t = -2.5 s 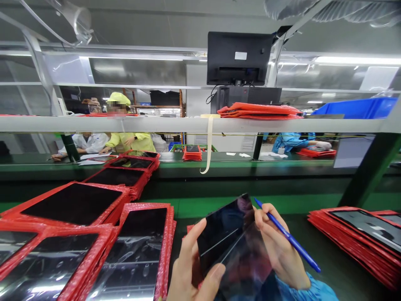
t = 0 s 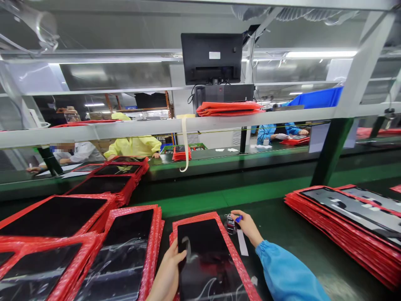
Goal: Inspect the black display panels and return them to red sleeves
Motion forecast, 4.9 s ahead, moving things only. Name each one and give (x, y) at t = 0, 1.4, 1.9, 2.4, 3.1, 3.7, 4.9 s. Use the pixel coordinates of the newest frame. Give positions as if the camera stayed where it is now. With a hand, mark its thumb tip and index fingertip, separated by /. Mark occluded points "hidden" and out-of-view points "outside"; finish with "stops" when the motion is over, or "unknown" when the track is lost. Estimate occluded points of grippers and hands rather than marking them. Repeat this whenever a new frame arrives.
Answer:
blue pen: (239, 219) (241, 259) (239, 257) (249, 272) (247, 281) (260, 259) (250, 236)
black display panel: (206, 263) (178, 248) (109, 266) (127, 227) stops
black display panel: hidden (211, 262) (211, 262) (211, 262) (211, 262) (203, 266) (188, 221)
red bubble-wrap sleeve: (208, 258) (174, 246) (113, 267) (125, 224) stops
left hand: (186, 249)/(185, 235) (155, 235)/(153, 226) (106, 231)/(106, 227) (156, 261)/(159, 243) (176, 270)/(177, 257) (193, 257)/(191, 234) (174, 207)/(165, 193)
right hand: (230, 212)/(229, 210) (228, 244)/(224, 235) (227, 246)/(221, 240) (222, 258)/(224, 271) (224, 289)/(237, 295) (235, 247)/(240, 261) (217, 221)/(216, 229)

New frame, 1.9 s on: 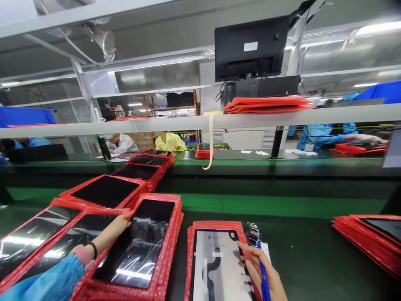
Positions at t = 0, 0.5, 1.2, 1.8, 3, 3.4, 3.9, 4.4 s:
blue pen: (263, 274) (274, 297) outside (292, 287) (281, 255) (280, 258) (273, 267) (280, 260)
black display panel: (138, 241) (154, 211) stops
black display panel: (219, 269) (219, 269) (219, 269) (220, 270) (209, 220) (209, 223) stops
red bubble-wrap sleeve: (140, 242) (153, 208) stops
left hand: (138, 211)/(138, 207) (175, 249)/(178, 233) (192, 264)/(194, 251) (211, 257)/(209, 233) (195, 203)/(187, 188) (195, 206)/(187, 189) (191, 205)/(184, 188) (195, 208)/(188, 190)
right hand: (248, 258)/(242, 249) (242, 269)/(244, 283) outside (259, 261)/(264, 280) (241, 228)/(239, 236) (236, 229)/(246, 243) (236, 263)/(227, 236) (239, 227)/(239, 240)

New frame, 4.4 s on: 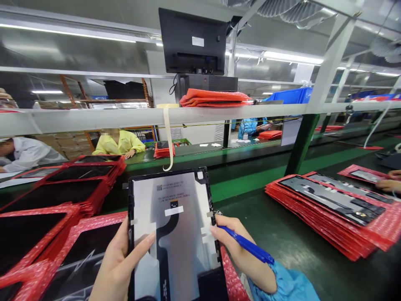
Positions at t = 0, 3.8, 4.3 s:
blue pen: (246, 243) (255, 275) (222, 270)
black display panel: (175, 238) (157, 242) (162, 246)
left hand: (156, 226)/(145, 202) (106, 232)/(112, 240) (114, 242)/(114, 252)
right hand: (208, 226)/(210, 239) (208, 261)/(202, 250) (195, 265)/(189, 223)

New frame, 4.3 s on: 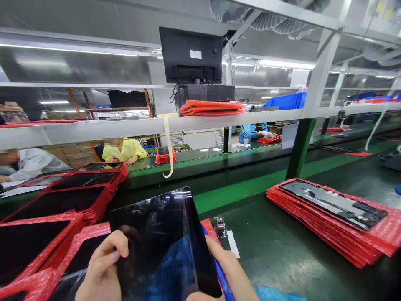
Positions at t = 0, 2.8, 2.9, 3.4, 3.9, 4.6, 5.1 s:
blue pen: (221, 274) (238, 223) (239, 223) (245, 217) (257, 218) (235, 224) (237, 225)
black display panel: (163, 251) (182, 255) (185, 256) (192, 255) (191, 260) (195, 267) (196, 286)
left hand: (118, 247)/(118, 257) (172, 263)/(146, 236) (169, 258)/(149, 236) (151, 260)/(164, 244) (159, 253)/(168, 231) (172, 245)/(155, 223) (168, 263)/(164, 250)
right hand: (194, 270)/(188, 229) (210, 216)/(223, 214) (212, 215)/(224, 214) (222, 209)/(230, 204) (227, 209)/(234, 205) (214, 214)/(220, 202) (224, 216)/(222, 215)

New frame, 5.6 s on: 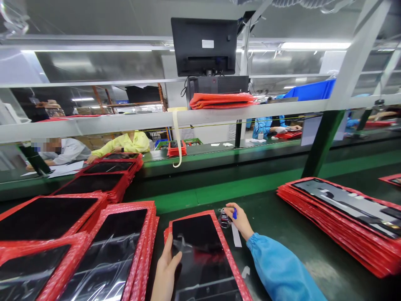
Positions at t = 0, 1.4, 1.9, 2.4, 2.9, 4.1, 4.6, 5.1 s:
blue pen: (235, 214) (234, 256) (236, 257) (244, 266) (238, 279) (257, 235) (250, 233) (234, 232)
black display panel: (200, 261) (182, 260) (100, 256) (103, 251) stops
black display panel: hidden hidden (195, 268) (195, 268) (195, 268) (180, 235) (170, 218) (171, 217)
red bubble-wrap sleeve: (204, 257) (184, 259) (105, 265) stops
left hand: (180, 248)/(172, 230) (172, 240)/(172, 224) (93, 240)/(96, 231) (121, 248)/(120, 228) (171, 278)/(174, 261) (169, 222)/(166, 200) (155, 212)/(144, 193) (158, 218)/(144, 198)
right hand: (225, 206)/(224, 203) (220, 239)/(216, 230) (221, 236)/(217, 228) (221, 250)/(216, 258) (217, 282)/(229, 289) (231, 209)/(222, 210) (214, 213)/(208, 206) (202, 215)/(211, 225)

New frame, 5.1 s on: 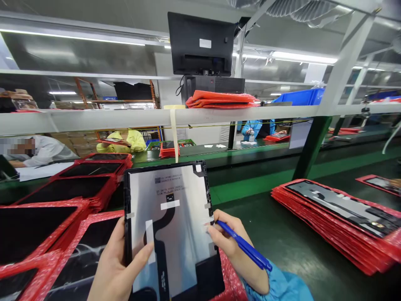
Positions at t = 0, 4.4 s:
blue pen: (243, 244) (247, 269)
black display panel: (172, 232) (157, 241)
right hand: (205, 225)/(216, 237) (205, 249)/(197, 242)

